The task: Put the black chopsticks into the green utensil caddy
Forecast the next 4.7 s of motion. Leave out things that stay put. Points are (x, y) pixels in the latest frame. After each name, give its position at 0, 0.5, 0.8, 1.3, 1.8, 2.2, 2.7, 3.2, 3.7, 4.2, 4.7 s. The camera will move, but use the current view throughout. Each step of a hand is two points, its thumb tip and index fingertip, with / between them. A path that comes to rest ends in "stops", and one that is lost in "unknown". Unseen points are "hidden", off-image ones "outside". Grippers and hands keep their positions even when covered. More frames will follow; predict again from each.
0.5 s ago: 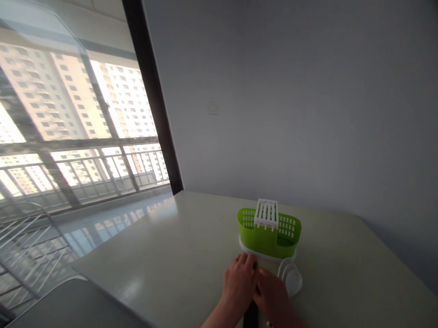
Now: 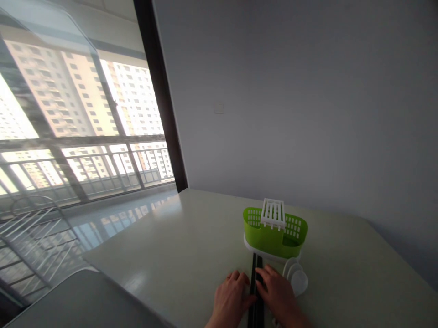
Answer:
pair of black chopsticks: (253, 288) (222, 286) (229, 267) (251, 266) (251, 273) (236, 203) (257, 207) (260, 208) stops
pair of black chopsticks: hidden hidden hidden hidden hidden hidden hidden hidden hidden (252, 297) (229, 293)
left hand: (250, 300)/(249, 286) (225, 274)/(229, 276) (223, 271)/(227, 269) (248, 273)/(254, 268) (253, 274)/(255, 272) (238, 203)/(239, 201) (259, 205)/(258, 206) (259, 206)/(260, 200) (250, 280)/(247, 277) (254, 298)/(248, 288) (232, 281)/(232, 275)
right hand: (260, 281)/(255, 270) (260, 281)/(255, 271) (260, 280)/(254, 271) (246, 290)/(247, 289) (246, 291)/(245, 294) (256, 279)/(250, 272) (255, 281)/(250, 280) (254, 280)/(249, 281) (264, 274)/(258, 275) (266, 277)/(259, 279) (264, 279)/(258, 281)

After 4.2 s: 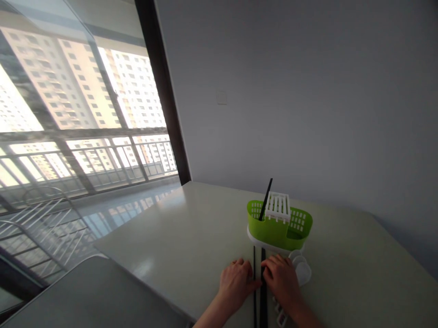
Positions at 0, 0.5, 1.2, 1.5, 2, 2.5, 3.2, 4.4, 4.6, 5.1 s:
pair of black chopsticks: (255, 285) (233, 282) (236, 250) (251, 261) (243, 228) (256, 196) (262, 200) stops
pair of black chopsticks: hidden (263, 285) (263, 285) (263, 285) (263, 285) (263, 285) (263, 285) (217, 275) (232, 257) (250, 258)
left hand: (257, 286)/(250, 277) (235, 270)/(235, 265) (236, 247)/(241, 245) (253, 261)/(256, 259) (244, 226)/(246, 224) (257, 193)/(257, 192) (261, 200)/(261, 195) (226, 264)/(230, 266) (227, 259)/(232, 257) (250, 256)/(254, 254)
right hand: (269, 268)/(262, 269) (266, 269)/(260, 271) (255, 274)/(251, 266) (249, 279)/(253, 283) (252, 276)/(250, 271) (256, 269)/(253, 273) (254, 274)/(254, 278) (262, 263)/(261, 270) (257, 267)/(256, 271) (250, 276)/(253, 283)

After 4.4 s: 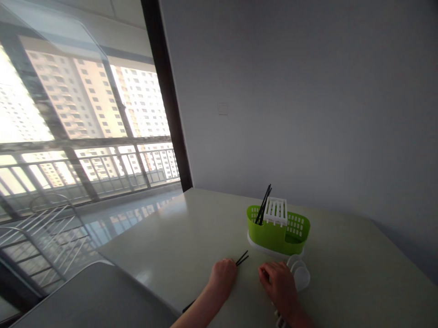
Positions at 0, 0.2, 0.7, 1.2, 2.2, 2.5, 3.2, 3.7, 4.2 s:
pair of black chopsticks: (218, 281) (232, 262) (249, 262) (241, 210) (260, 206) stops
left hand: (227, 270)/(231, 273) (228, 264)/(233, 263) (250, 260)/(253, 259) (242, 214)/(244, 212) (258, 210)/(259, 205) (261, 209)/(260, 208) (261, 208)/(264, 203) (259, 245)/(260, 248) (288, 266)/(288, 269)
right hand: (262, 269)/(261, 276) (258, 273)/(256, 276) (251, 282)/(254, 289) (256, 279)/(252, 270) (255, 279)/(251, 275) (252, 277)/(251, 275) (254, 277)/(253, 279) (260, 282)/(264, 293) (260, 282)/(263, 294)

